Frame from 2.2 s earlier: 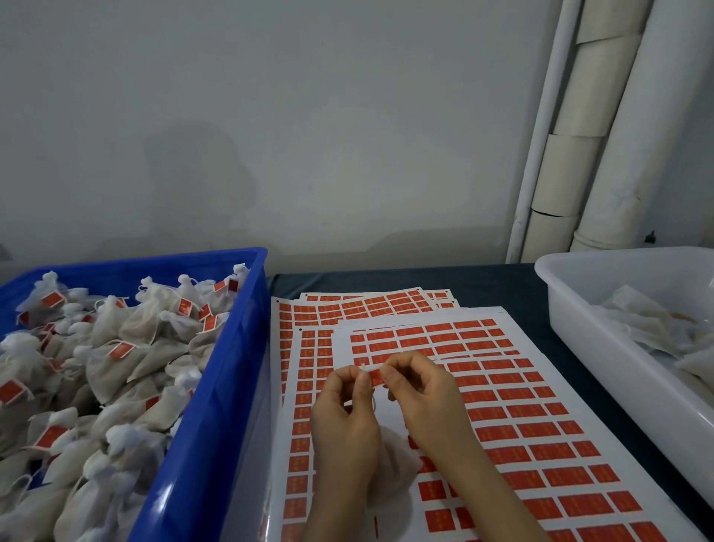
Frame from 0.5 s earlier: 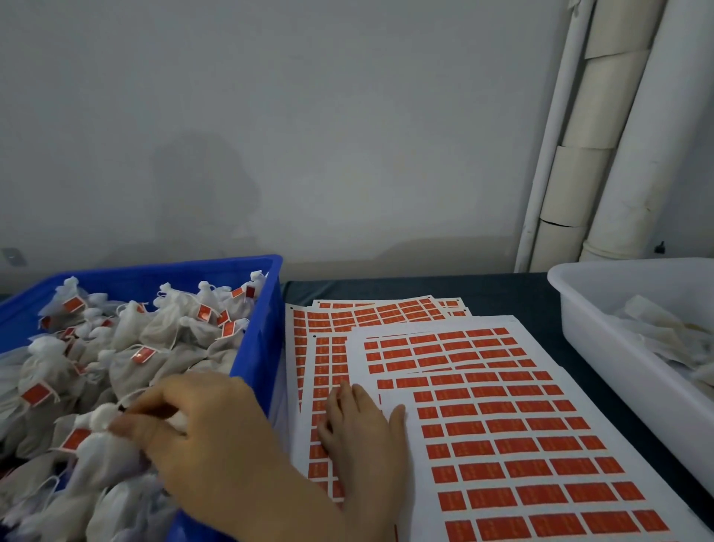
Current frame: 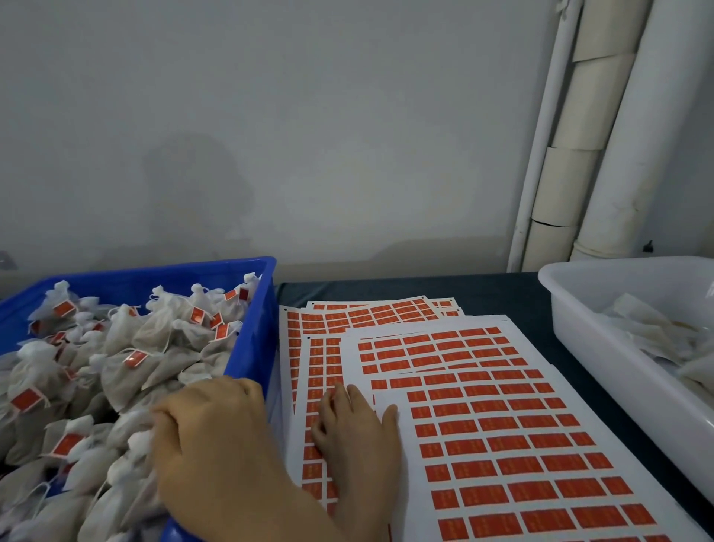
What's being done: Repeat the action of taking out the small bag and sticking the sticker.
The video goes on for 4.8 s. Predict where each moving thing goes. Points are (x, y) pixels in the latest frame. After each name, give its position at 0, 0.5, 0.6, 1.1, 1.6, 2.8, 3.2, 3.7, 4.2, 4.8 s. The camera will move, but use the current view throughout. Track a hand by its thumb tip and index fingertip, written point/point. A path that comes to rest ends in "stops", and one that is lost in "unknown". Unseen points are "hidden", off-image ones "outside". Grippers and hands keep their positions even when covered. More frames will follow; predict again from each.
small white drawstring bag: hidden hidden hidden hidden hidden outside (712, 363) (627, 313) (489, 429) (424, 449)

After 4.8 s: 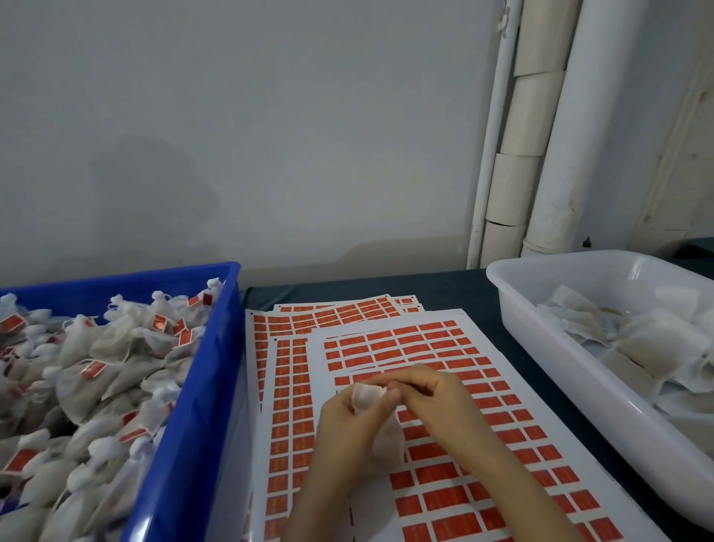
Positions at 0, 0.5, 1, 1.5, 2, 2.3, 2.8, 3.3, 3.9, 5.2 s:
small white drawstring bag: (382, 434) (368, 430) (374, 422) (370, 418) (360, 418) (371, 424) (366, 420) (361, 418) (366, 415) (373, 439)
left hand: (397, 383)/(390, 387) (380, 377)/(383, 386) (371, 388)/(377, 394) (377, 376)/(386, 379) (369, 384)/(369, 385) (392, 411)/(382, 395) (363, 392)/(355, 400) (359, 381)/(361, 386) (375, 381)/(386, 381) (372, 382)/(380, 387)
right hand: (385, 380)/(373, 379) (400, 376)/(399, 386) (436, 355)/(420, 363) (378, 386)/(381, 378) (370, 404)/(374, 408) (380, 435)/(382, 447) (371, 419)/(370, 422) (364, 422)/(365, 426) (380, 406)/(376, 397) (373, 404)/(379, 404)

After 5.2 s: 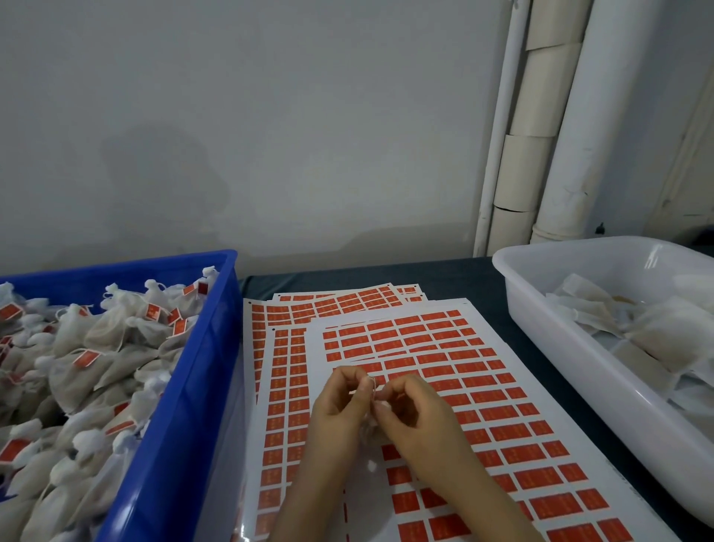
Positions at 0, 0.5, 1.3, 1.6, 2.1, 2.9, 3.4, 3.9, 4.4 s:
small white drawstring bag: (368, 434) (370, 443) (394, 456) (382, 448) (379, 448) (370, 469) stops
left hand: (369, 374)/(378, 380) (369, 369)/(385, 378) (399, 389)/(408, 388) (376, 374)/(383, 376) (347, 375)/(353, 381) (353, 393)/(345, 380) (359, 400)/(343, 374) (345, 380)/(343, 378) (348, 390)/(328, 364)
right hand: (370, 396)/(375, 397) (378, 387)/(367, 397) (402, 369)/(394, 378) (381, 383)/(379, 393) (375, 385)/(369, 376) (384, 414)/(395, 369) (362, 416)/(398, 361) (374, 409)/(405, 355) (371, 424)/(407, 363)

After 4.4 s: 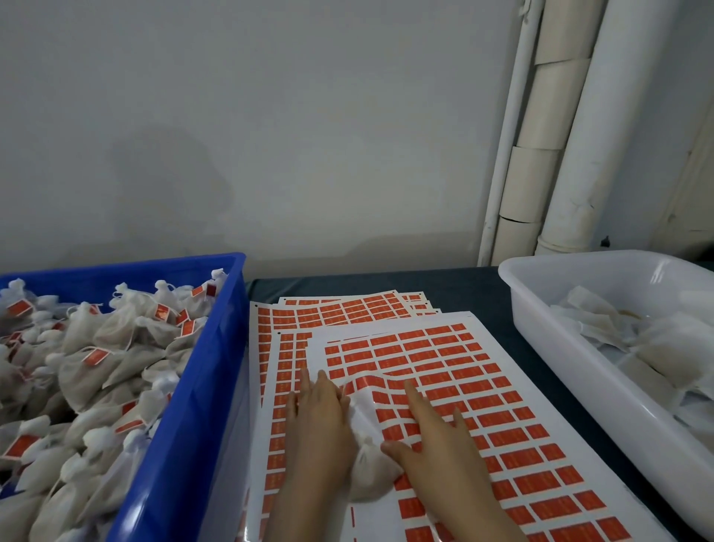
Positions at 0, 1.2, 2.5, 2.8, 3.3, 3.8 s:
small white drawstring bag: (373, 472) (373, 472) (373, 472) (373, 472) (373, 472) (356, 463)
sheet of red stickers: (469, 450) (453, 428) (459, 433) (459, 439) stops
red sticker: hidden (335, 363) (342, 354) (364, 358) (412, 343) (404, 356)
left hand: (352, 396)/(333, 369) (320, 364)/(323, 364) (341, 365)/(348, 361) (338, 361)/(343, 359) (332, 363)/(325, 355) (351, 364)/(354, 361)
right hand: (375, 431)/(412, 370) (390, 423)/(395, 364) (355, 364)/(356, 367) (370, 355)/(372, 364) (426, 337)/(412, 347) (403, 349)/(400, 348)

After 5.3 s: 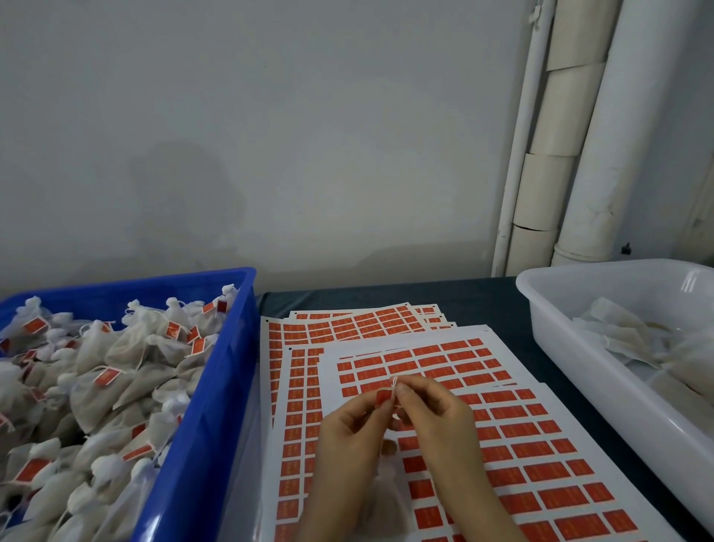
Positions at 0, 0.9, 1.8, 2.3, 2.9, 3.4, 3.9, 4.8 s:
small white drawstring bag: (383, 503) (377, 496) (381, 494) (382, 495) (383, 499) (383, 494) (377, 494) (293, 415)
red sticker: (388, 393) (386, 397) (385, 389) (385, 389) (385, 392) (381, 395) (368, 397) (319, 368)
left hand: (391, 397)/(403, 390) (381, 396)/(375, 390) (372, 389)/(375, 384) (372, 386)/(380, 386) (374, 388)/(383, 387) (371, 389)/(375, 387) (355, 388)/(356, 391) (337, 421)/(312, 406)
right hand: (395, 382)/(395, 381) (396, 379)/(395, 387) (388, 385)/(400, 368) (391, 386)/(409, 375) (389, 390)/(390, 389) (384, 389)/(387, 392) (367, 402)/(364, 396) (301, 380)/(307, 376)

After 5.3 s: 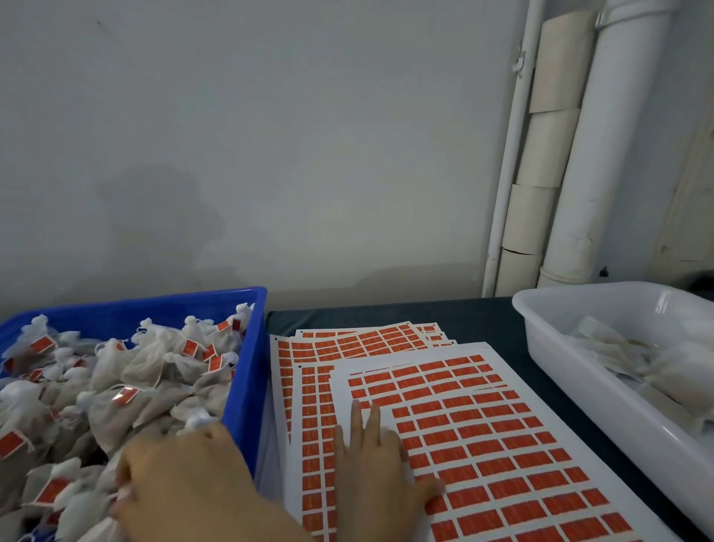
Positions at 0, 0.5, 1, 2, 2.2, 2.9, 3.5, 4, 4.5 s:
small white drawstring bag: hidden hidden hidden outside outside (670, 359) (456, 470) (474, 504) (457, 484)

